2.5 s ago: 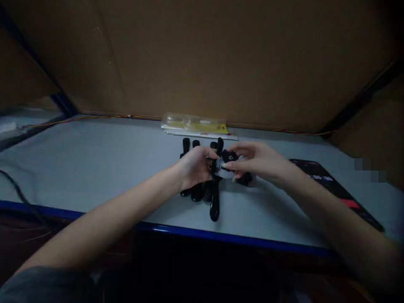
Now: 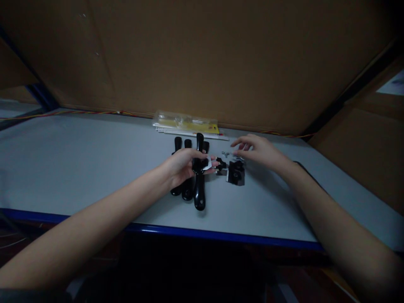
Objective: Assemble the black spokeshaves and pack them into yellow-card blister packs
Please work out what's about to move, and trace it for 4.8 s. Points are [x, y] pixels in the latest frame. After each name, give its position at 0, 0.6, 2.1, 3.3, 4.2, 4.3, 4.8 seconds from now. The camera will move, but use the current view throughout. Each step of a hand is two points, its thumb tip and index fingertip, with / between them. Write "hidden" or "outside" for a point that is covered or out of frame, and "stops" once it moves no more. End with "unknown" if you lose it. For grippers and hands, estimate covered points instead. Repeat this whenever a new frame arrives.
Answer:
left hand: [209, 159]/[209, 152] [211, 162]/[211, 152] [209, 150]/[216, 153] [214, 174]/[217, 160] [211, 173]/[212, 153] [208, 174]/[213, 154] [207, 173]/[211, 152]
right hand: [233, 153]/[232, 149] [230, 151]/[221, 149] [212, 162]/[206, 166] [212, 161]/[208, 161] [215, 165]/[214, 170] [218, 164]/[210, 171] [220, 168]/[212, 170]

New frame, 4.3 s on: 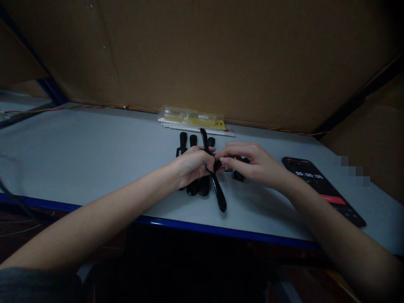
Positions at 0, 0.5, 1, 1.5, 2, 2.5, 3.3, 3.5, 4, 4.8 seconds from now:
black spokeshave: [211, 167] [212, 167] [212, 167] [212, 167] [213, 168] [212, 168] [215, 160] stops
left hand: [214, 170]/[220, 150] [213, 169]/[217, 148] [213, 170]/[220, 150] [213, 170]/[219, 148] [214, 170]/[218, 149] [216, 170]/[221, 151] [225, 169]/[224, 143] [226, 172]/[223, 143] [228, 171]/[222, 143] [223, 174]/[221, 147]
right hand: [224, 160]/[216, 167] [227, 164]/[218, 167] [228, 161]/[216, 163] [232, 157]/[220, 159] [231, 159]/[220, 162] [223, 163]/[217, 159] [228, 160]/[223, 151] [220, 161]/[231, 160] [219, 158]/[227, 166] [219, 159]/[222, 157]

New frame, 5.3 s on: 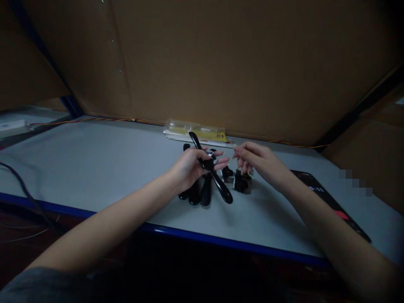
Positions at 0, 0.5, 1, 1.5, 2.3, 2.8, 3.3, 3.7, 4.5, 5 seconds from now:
black spokeshave: [209, 165] [196, 160] [194, 156] [198, 149] [205, 148] [200, 157] [208, 166] [217, 194] [224, 150] [235, 134]
clear plastic blister shell: [196, 128] [192, 128] [202, 115] [196, 146] [205, 148] [217, 155] [228, 123] [209, 201] [230, 138] [251, 126]
left hand: [211, 161]/[209, 147] [196, 146]/[196, 145] [183, 131]/[191, 139] [205, 140]/[205, 136] [208, 140]/[206, 138] [203, 132]/[208, 141] [198, 127]/[218, 151] [230, 160]/[233, 175] [230, 165]/[227, 140] [224, 151]/[235, 133]
right hand: [234, 148]/[235, 157] [209, 137]/[210, 129] [219, 128]/[226, 129] [214, 158]/[207, 163] [219, 175]/[212, 156] [231, 140]/[210, 151] [249, 134]/[235, 133] [223, 173]/[221, 165] [235, 157]/[216, 142] [235, 142]/[220, 140]

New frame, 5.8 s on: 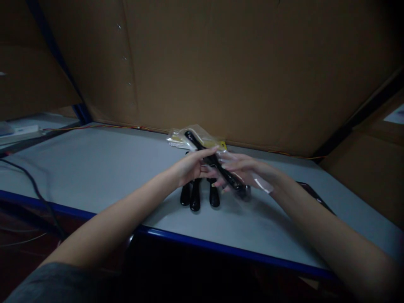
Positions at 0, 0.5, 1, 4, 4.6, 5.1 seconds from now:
black spokeshave: [213, 160] [186, 154] [189, 158] [176, 148] stops
clear plastic blister shell: [219, 161] [191, 155] [192, 160] [178, 149] stops
yellow backing card: [199, 143] [199, 143] [194, 142] hidden hidden [253, 171]
left hand: [214, 149]/[217, 156] [187, 148]/[189, 145] [194, 151]/[196, 150] [177, 142]/[176, 140] [178, 142]/[177, 140] [183, 143]/[183, 141]
right hand: [224, 170]/[209, 158] [224, 155]/[221, 154] [223, 148]/[222, 150] unknown

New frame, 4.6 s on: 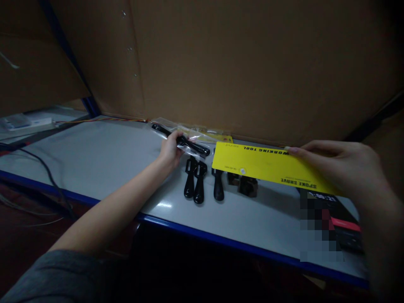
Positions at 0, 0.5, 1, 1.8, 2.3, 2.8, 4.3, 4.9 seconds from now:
black spokeshave: [181, 140] [184, 140] [203, 146] [181, 115] [169, 100] [131, 147] [137, 144] [137, 144]
black spokeshave: [191, 168] [191, 168] [191, 168] [191, 168] [191, 168] [191, 168] [203, 149] [228, 174]
clear plastic blister shell: [183, 141] [185, 140] [200, 144] [181, 112] [171, 96] [130, 149] [135, 147] [135, 147]
yellow backing card: hidden [261, 164] [235, 163] [207, 146] [173, 98] [130, 151] [135, 148] [135, 148]
steel spokeshave blade: hidden hidden hidden hidden hidden [249, 187] [242, 187] [242, 174]
black cap iron: hidden hidden hidden hidden hidden [250, 179] [248, 181] [253, 167]
left hand: [183, 135]/[182, 133] [188, 135]/[188, 133] [213, 146]/[212, 140] [209, 144]/[206, 139] [166, 117]/[164, 104] [152, 141]/[143, 137] [211, 141]/[207, 146] [234, 159]/[242, 165]

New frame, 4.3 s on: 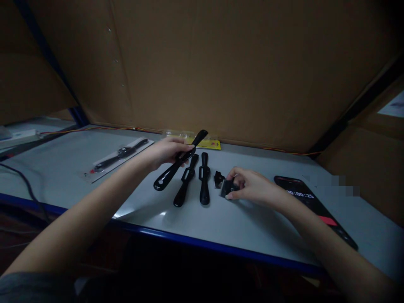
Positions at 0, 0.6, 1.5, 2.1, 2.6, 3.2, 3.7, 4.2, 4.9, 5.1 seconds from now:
black spokeshave: [185, 157] [210, 179] [211, 183] [209, 182] [209, 184] [208, 183] [208, 184] [208, 184] [208, 186] [206, 186]
steel spokeshave blade: [227, 191] [223, 179] [218, 181] [215, 182] stops
black cap iron: [232, 185] [232, 171] [224, 171] [224, 169] [214, 180] [213, 182] [213, 182] [214, 182] [213, 183] [210, 183]
left hand: [195, 148]/[192, 153] [218, 164]/[226, 170] [226, 186]/[223, 176] [217, 179]/[223, 174] [223, 179]/[221, 176] [219, 176]/[219, 174] [219, 184]/[222, 177] [218, 178]/[220, 176] [218, 179]/[226, 179] [218, 181]/[225, 180]
right hand: [227, 196]/[228, 183] [229, 178]/[226, 153] [219, 178]/[222, 155] [222, 175]/[223, 159] [213, 188]/[217, 164] [218, 173]/[230, 186] [219, 174]/[231, 185] [220, 174]/[230, 186] [223, 170]/[231, 183] [226, 161]/[232, 169]

